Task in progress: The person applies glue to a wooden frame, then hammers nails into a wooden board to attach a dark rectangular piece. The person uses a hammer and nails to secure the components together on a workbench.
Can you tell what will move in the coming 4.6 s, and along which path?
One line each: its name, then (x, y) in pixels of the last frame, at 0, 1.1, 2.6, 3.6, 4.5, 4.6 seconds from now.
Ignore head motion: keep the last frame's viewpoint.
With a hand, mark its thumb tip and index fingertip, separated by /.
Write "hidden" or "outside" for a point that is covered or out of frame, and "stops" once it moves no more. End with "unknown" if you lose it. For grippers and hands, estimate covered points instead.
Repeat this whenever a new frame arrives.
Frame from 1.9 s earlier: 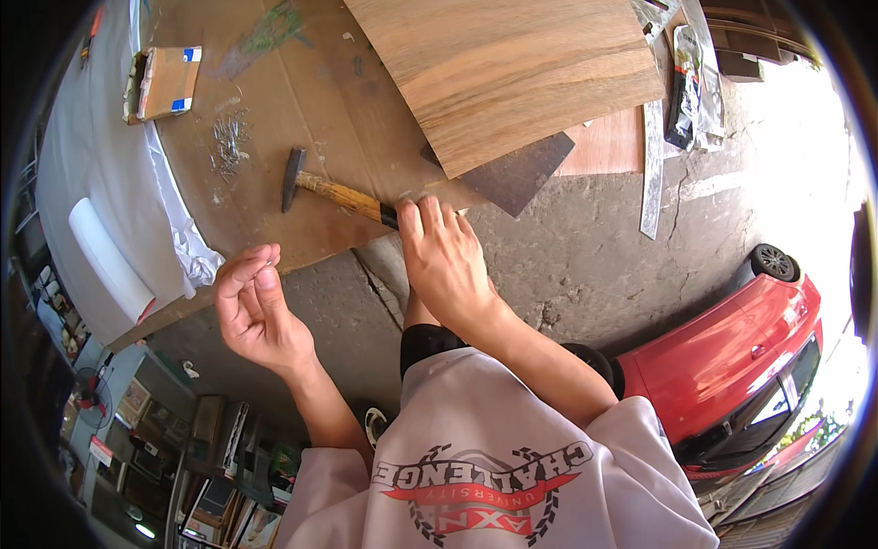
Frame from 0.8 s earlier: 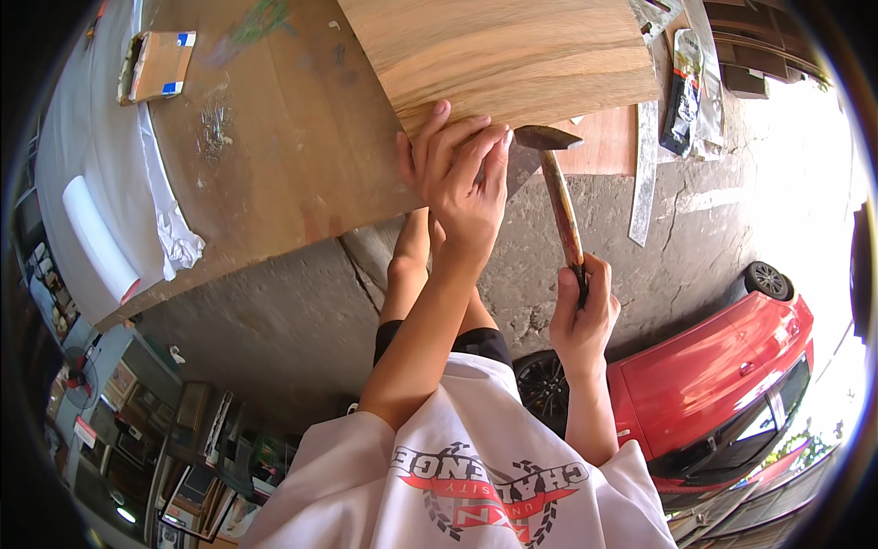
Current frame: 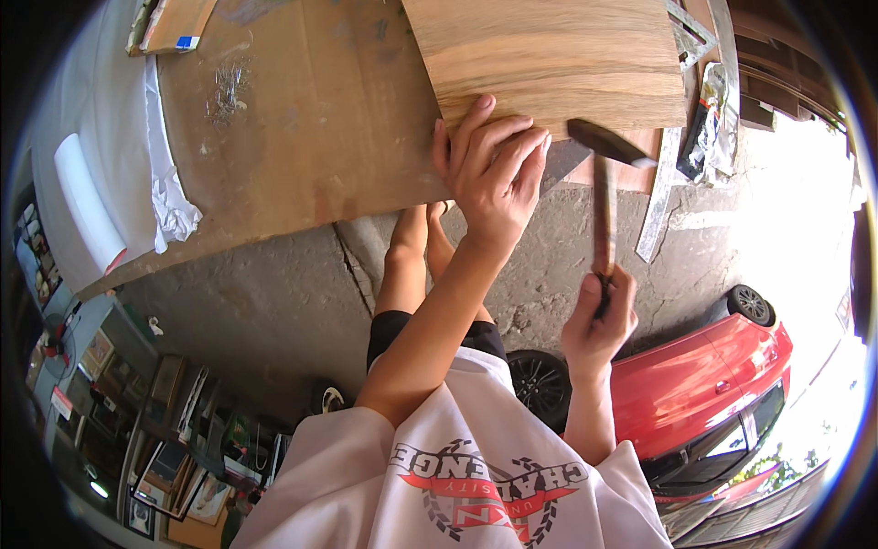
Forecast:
wooden-handled hammer: (605, 209) (627, 213) (595, 216) (348, 154) (293, 163) (293, 163)
left hand: (540, 141)/(541, 138) (509, 151)/(522, 134) (514, 159)/(518, 150) (249, 100)/(239, 92) (220, 133)/(211, 125) (220, 132)/(210, 125)
right hand: (588, 275)/(599, 263) (597, 281)/(607, 268) (577, 268)/(579, 274) (400, 224)/(401, 187) (265, 60)/(263, 58) (266, 58)/(264, 56)

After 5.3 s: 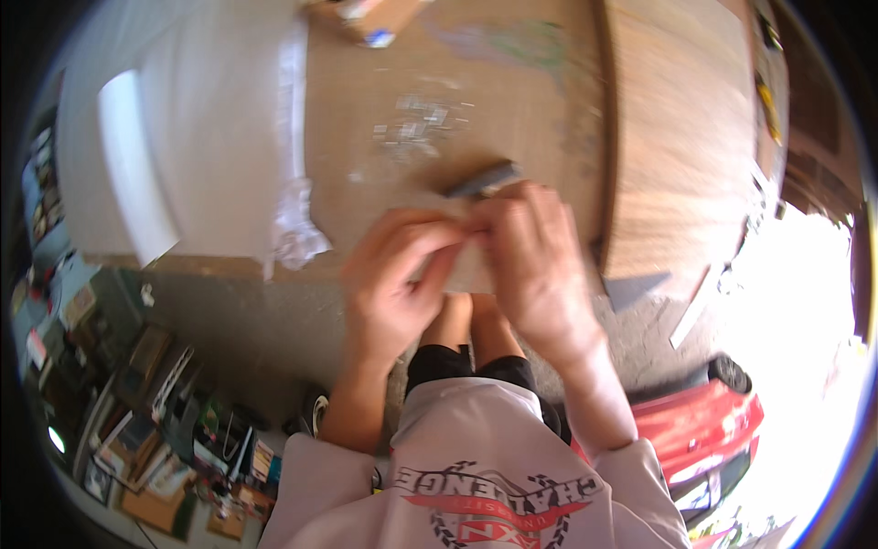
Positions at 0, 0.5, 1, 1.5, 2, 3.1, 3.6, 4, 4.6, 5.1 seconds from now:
wooden-handled hammer: (505, 206) (492, 216) (713, 339) (640, 339) (636, 325) (647, 326) (646, 318) (596, 350) (546, 305) (534, 286)
small steel nail: (469, 231) (376, 270) (618, 273) (615, 258) (616, 258) (619, 261) (617, 260) hidden hidden hidden
left hand: (447, 233)/(456, 218) (371, 277)/(363, 267) (608, 269)/(610, 272) (610, 254)/(612, 256) (608, 255)/(613, 258) (609, 258)/(614, 260) (609, 260)/(614, 257) (580, 266)/(619, 224) (583, 233)/(624, 223) (583, 232)/(626, 223)
right hand: (485, 241)/(480, 219) (509, 283)/(533, 269) (661, 371)/(652, 365) (620, 375)/(617, 369) (622, 366)/(621, 356) (629, 361)/(635, 350) (629, 361)/(629, 352) (560, 379)/(539, 373) (508, 326)/(489, 309) (495, 309)/(474, 296)

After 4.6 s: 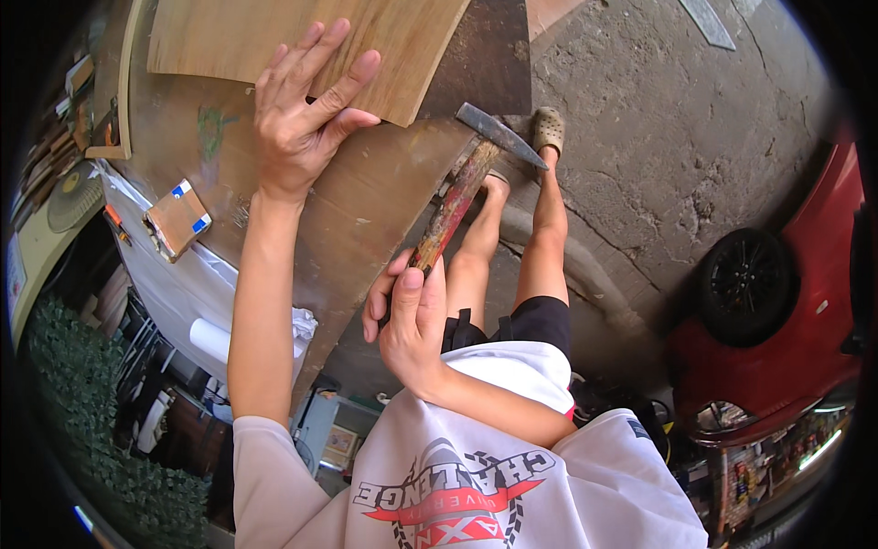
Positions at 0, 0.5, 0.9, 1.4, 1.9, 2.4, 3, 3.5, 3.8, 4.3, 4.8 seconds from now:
wooden-handled hammer: (456, 200) (425, 199) (502, 199) (638, 145) (571, 154) (831, 245) (587, 143) (742, 16) hidden hidden hidden
square wooden board: (309, 21) (309, 21) (309, 21) (309, 21) (309, 21) (309, 21) (309, 21) (309, 21) outside outside hidden
left hand: (380, 118)/(382, 58) (382, 115)/(382, 55) (385, 107)/(387, 55) (386, 83)/(404, 49) (396, 79)/(415, 45) (399, 78)/(419, 45) (399, 79)/(418, 43) (434, 79)/(313, 60) (409, 104)/(314, 91) (284, 65)/(301, 81) (110, 64)/(139, 57)
right hand: (411, 269)/(391, 268) (389, 265)/(375, 269) (448, 260)/(443, 250) (593, 250)/(605, 225) (583, 237)/(594, 226) (608, 269)/(615, 257) (600, 224)/(613, 228) (748, 90)/(753, 82) unknown

